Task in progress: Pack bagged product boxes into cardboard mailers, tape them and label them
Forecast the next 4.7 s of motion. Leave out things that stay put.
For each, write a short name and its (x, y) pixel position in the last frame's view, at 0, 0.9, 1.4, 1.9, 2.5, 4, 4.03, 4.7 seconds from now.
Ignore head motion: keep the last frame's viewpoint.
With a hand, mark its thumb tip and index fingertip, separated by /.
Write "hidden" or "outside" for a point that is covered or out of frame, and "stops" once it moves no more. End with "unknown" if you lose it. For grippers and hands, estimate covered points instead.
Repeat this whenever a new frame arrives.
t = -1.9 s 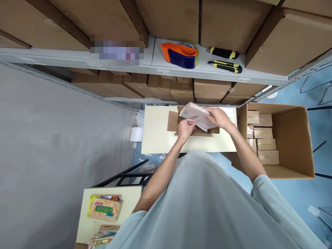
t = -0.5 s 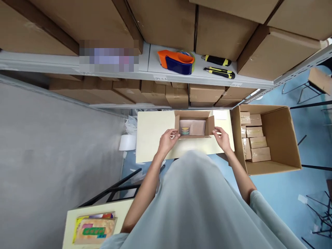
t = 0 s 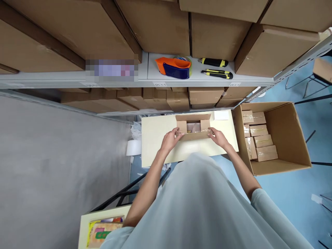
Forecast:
small brown cardboard mailer box: (193, 127) (194, 130) (194, 128) (194, 132) (193, 134) stops
orange and blue tape dispenser: (174, 67) (174, 67) (174, 67) (174, 67) (174, 67) (179, 86) (182, 91) (201, 133)
left hand: (183, 134)/(180, 128) (180, 130)/(181, 129) (180, 128)/(181, 127) (179, 132)/(180, 131) (179, 135)/(180, 134) (180, 105)/(181, 101) (181, 108)/(182, 104) (191, 138)/(191, 133)
right hand: (209, 134)/(207, 129) (209, 128)/(207, 128) (209, 127)/(207, 127) (210, 131)/(208, 131) (209, 133)/(207, 133) (180, 95)/(182, 92) (182, 101)/(184, 97) (198, 140)/(197, 134)

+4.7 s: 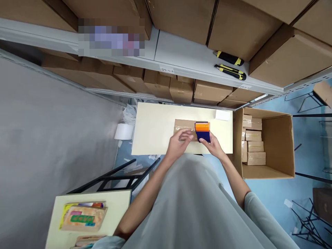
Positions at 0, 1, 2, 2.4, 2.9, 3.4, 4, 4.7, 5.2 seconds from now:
orange and blue tape dispenser: (203, 131) (204, 140) (194, 148) (198, 140) (194, 132) (193, 132) (195, 133) (213, 135) (231, 134)
left hand: (193, 135)/(192, 130) (195, 138)/(197, 138) (179, 141)/(179, 143) (166, 132)/(166, 134) (168, 129)/(168, 131) (175, 130)/(174, 132) (187, 143)/(176, 125) (190, 139)/(182, 123) (192, 141)/(180, 122)
right hand: (199, 138)/(198, 132) (202, 150)/(204, 147) (192, 155)/(198, 153) (194, 145)/(204, 146) (189, 137)/(200, 139) (187, 138)/(200, 137) (189, 140)/(199, 138) (207, 140)/(215, 141) (230, 138)/(234, 140)

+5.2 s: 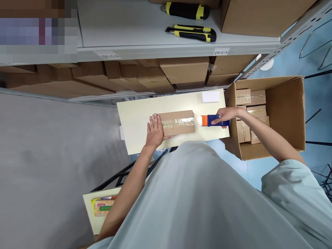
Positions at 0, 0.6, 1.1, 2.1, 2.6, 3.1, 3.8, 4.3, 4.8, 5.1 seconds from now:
orange and blue tape dispenser: (215, 120) (209, 120) (193, 102) (118, 16) (123, 23) (123, 20) stops
left hand: (176, 134)/(159, 116) (176, 133)/(158, 116) (176, 135)/(159, 116) (133, 70)/(123, 35) (143, 89)/(136, 67) (157, 131)/(148, 124) (173, 124)/(151, 121) (168, 123)/(155, 119) (159, 124)/(159, 119) (159, 125)/(158, 117)
right hand: (210, 127)/(219, 126) (206, 125)/(211, 123) unknown

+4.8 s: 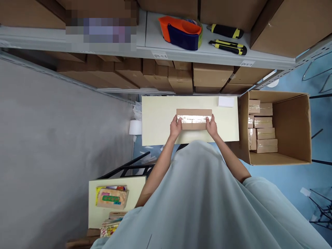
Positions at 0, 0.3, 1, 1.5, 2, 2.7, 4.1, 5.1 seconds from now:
white adhesive shipping label: (226, 102) (226, 102) (226, 102) (226, 102) (226, 102) (223, 102) (221, 99) (212, 103)
left hand: (181, 117)/(181, 114) (181, 119)/(180, 111) (176, 123)/(178, 122) (176, 121)/(177, 119) (204, 112)/(205, 109) (221, 114)/(224, 108) (221, 96)/(218, 98) (211, 101)/(208, 102)
right hand: (207, 116)/(210, 113) (209, 117)/(211, 112) (210, 123)/(211, 125) (212, 123)/(211, 123) (224, 112)/(222, 112) (231, 105)/(229, 106) (225, 101)/(223, 101) (217, 100)/(218, 102)

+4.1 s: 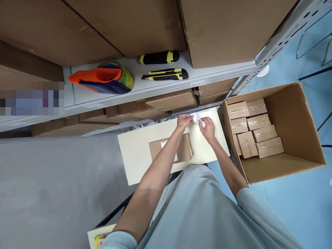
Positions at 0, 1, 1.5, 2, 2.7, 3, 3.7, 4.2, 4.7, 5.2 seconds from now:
white adhesive shipping label: (196, 118) (190, 124) (191, 126) (165, 146) (156, 174) (155, 175) (147, 177) (149, 173) (144, 184) (155, 182)
left hand: (195, 115)/(193, 118) (185, 124)/(183, 126) (185, 125)/(185, 127) (154, 151)/(156, 154) (125, 186)/(140, 181) (124, 198)/(139, 189) (124, 199)/(135, 189) (127, 192)/(134, 187) (142, 187)/(146, 185) (148, 186)/(151, 184)

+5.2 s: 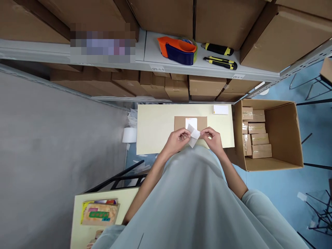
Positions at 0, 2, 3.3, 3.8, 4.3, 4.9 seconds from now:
white adhesive shipping label: (195, 136) (166, 136) (201, 133) (202, 134) (191, 129) (190, 129)
label backing paper: (190, 129) (49, 115) hidden hidden hidden hidden
left hand: (190, 137)/(190, 137) (78, 108)/(74, 107) (198, 131)/(195, 133) (200, 134)/(196, 135) (188, 127)/(187, 129) (185, 127)/(185, 127)
right hand: (201, 132)/(201, 135) (171, 137)/(175, 139) (208, 133)/(208, 135) (207, 134)/(207, 136) (198, 128)/(199, 130) (199, 129)/(199, 131)

